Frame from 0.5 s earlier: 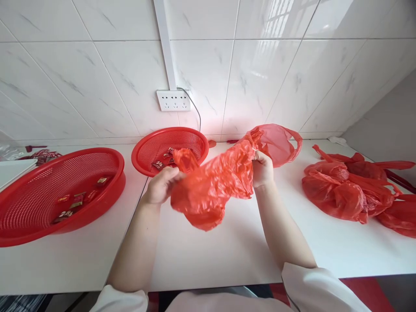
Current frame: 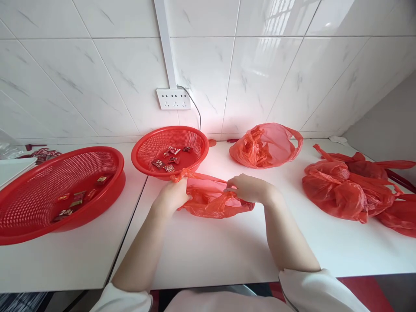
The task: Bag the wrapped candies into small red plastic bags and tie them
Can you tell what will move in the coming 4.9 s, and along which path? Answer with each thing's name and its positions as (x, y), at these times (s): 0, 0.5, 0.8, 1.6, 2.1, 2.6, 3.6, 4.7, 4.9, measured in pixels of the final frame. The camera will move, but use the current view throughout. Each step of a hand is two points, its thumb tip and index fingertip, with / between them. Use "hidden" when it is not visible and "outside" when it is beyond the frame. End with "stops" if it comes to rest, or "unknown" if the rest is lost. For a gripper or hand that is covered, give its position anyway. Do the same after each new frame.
small red plastic bag: (211, 198) (199, 201) (198, 209) (203, 209) (202, 212) (195, 210) stops
red plastic colander basket: (170, 152) (170, 152) (170, 152) (170, 152) (170, 152) (172, 153) (175, 134) (170, 133) (178, 132)
dark red wrapped candy: hidden hidden hidden hidden hidden hidden (196, 176) (204, 200) (204, 200)
left hand: (190, 197)/(192, 189) (183, 196)/(181, 204) (184, 213)/(184, 215) (180, 221)/(207, 197) (186, 223)/(193, 197) (172, 166)/(187, 181) (183, 184)/(185, 181) (180, 183)/(182, 181) (185, 185)/(188, 182)
right hand: (232, 191)/(231, 196) (208, 205)/(209, 205) (220, 205)/(219, 209) (224, 217)/(210, 197) (228, 215)/(209, 192) (204, 201)/(191, 190) (209, 182)/(204, 170) (204, 183)/(201, 185) (200, 185)/(195, 177)

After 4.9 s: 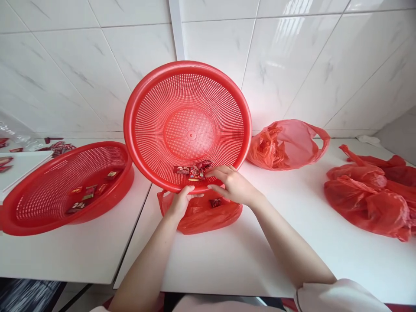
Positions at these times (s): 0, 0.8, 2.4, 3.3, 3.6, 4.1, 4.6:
red plastic colander basket: (188, 127) (187, 126) (197, 138) (210, 127) (193, 122) (193, 123) (214, 130)
dark wrapped candy with white print: hidden hidden (208, 180) (210, 177) (213, 179) (197, 204) (197, 204)
red and white wrapped candy: (204, 166) (204, 166) (204, 166) (204, 166) (204, 166) (204, 166) (211, 177)
left hand: (194, 185)/(198, 181) (192, 184)/(194, 180) (199, 188)/(206, 183) (194, 188)/(192, 191) (188, 185)/(188, 184) (189, 184)/(189, 184) (195, 190)/(195, 192)
right hand: (211, 186)/(205, 177) (218, 181)/(209, 175) (209, 188)/(205, 181) (209, 197)/(206, 174) (219, 180)/(211, 178) (217, 182)/(208, 176) (217, 183)/(211, 173)

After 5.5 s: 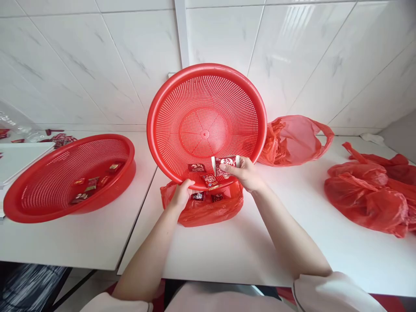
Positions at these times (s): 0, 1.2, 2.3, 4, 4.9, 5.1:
red plastic colander basket: (207, 127) (188, 120) (201, 128) (194, 125) (190, 119) (205, 120)
red and white wrapped candy: (226, 164) (211, 202) stops
red and gold wrapped candy: (210, 180) (210, 180) (222, 155) (217, 173) (218, 188) hidden
left hand: (195, 181)/(196, 181) (188, 176)/(190, 173) (194, 179)/(199, 175) (190, 177)/(194, 175) (190, 176)/(192, 172) (199, 181)/(201, 179)
right hand: (221, 167)/(220, 166) (222, 191)/(203, 188) (223, 162)/(218, 161) (214, 185)/(217, 190) (221, 184)/(221, 188) (210, 181)/(207, 175)

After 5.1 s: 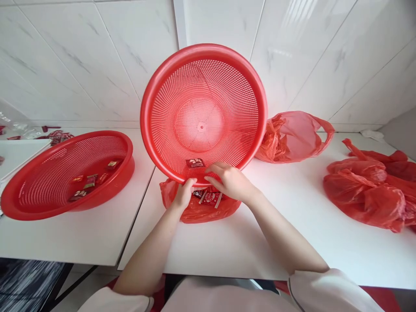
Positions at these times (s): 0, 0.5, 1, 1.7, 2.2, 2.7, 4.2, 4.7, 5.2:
red plastic colander basket: (203, 116) (208, 120) (173, 112) (183, 107) (247, 30) outside (63, 197) (67, 187) (57, 182)
red plastic colander basket: (70, 174) (70, 174) (70, 174) (70, 174) (70, 174) (106, 162) hidden (187, 141) (187, 141)
dark red wrapped candy: (196, 163) (208, 168) (217, 177) (208, 184) (208, 184) (208, 184) (208, 184) (208, 184) hidden
left hand: (198, 178)/(200, 176) (198, 178)/(201, 175) (181, 171)/(186, 169) (177, 169)/(188, 165) unknown
right hand: (209, 178)/(206, 172) (210, 174)/(205, 173) (209, 181)/(206, 180) (223, 163)/(226, 154) (258, 145)/(274, 135) (292, 142)/(314, 129) (121, 211)/(125, 195) (120, 197)/(116, 174) (180, 191)/(174, 177)

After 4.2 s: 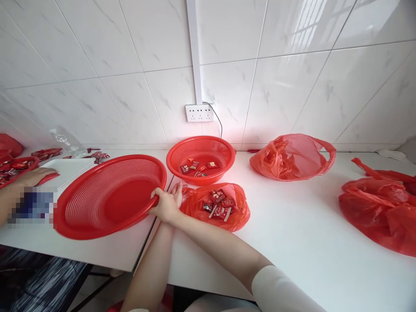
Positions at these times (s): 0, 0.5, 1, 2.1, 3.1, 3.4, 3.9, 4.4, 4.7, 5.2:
small red plastic bag: (216, 207) (216, 207) (213, 208) (225, 211) (211, 192) (222, 193) (221, 189) (222, 190) (220, 188) (231, 185)
red plastic colander basket: (112, 196) (114, 189) (115, 183) stops
right hand: (146, 214)/(150, 201) (146, 202)/(144, 183) (194, 198)/(189, 186) (234, 182)/(226, 172) (239, 196)/(236, 194) (232, 169)/(228, 170) (227, 166)/(225, 165) (229, 163)/(226, 168) (239, 156)/(243, 170) (284, 143)/(271, 163)

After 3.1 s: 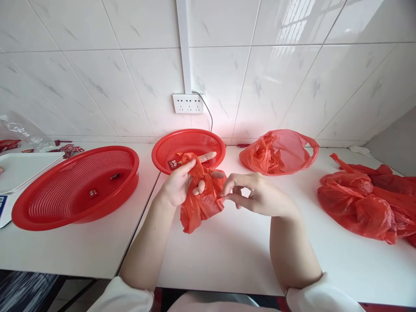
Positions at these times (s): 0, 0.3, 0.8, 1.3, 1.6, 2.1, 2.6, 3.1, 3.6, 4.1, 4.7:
small red plastic bag: (202, 195) (213, 194) (211, 190) (213, 190) (211, 188) (223, 184) (224, 195) (239, 188) (407, 172) (374, 179) (379, 179)
left hand: (197, 157)/(214, 156) (212, 176)/(222, 171) (207, 168)/(214, 154) (205, 164)/(206, 159) (195, 161)/(194, 164) (176, 154)/(178, 175) (196, 167)/(190, 175) (202, 166)/(199, 168) (194, 164)/(191, 167) (195, 167)/(192, 170) (199, 178)/(197, 181)
right hand: (231, 198)/(229, 196) (224, 168)/(220, 169) (219, 164)/(216, 163) (220, 161)/(217, 167) (231, 154)/(234, 169) (276, 140)/(262, 160) (267, 147)/(266, 154) (246, 181)/(241, 182) outside (379, 162)/(374, 163) (307, 148)/(308, 144)

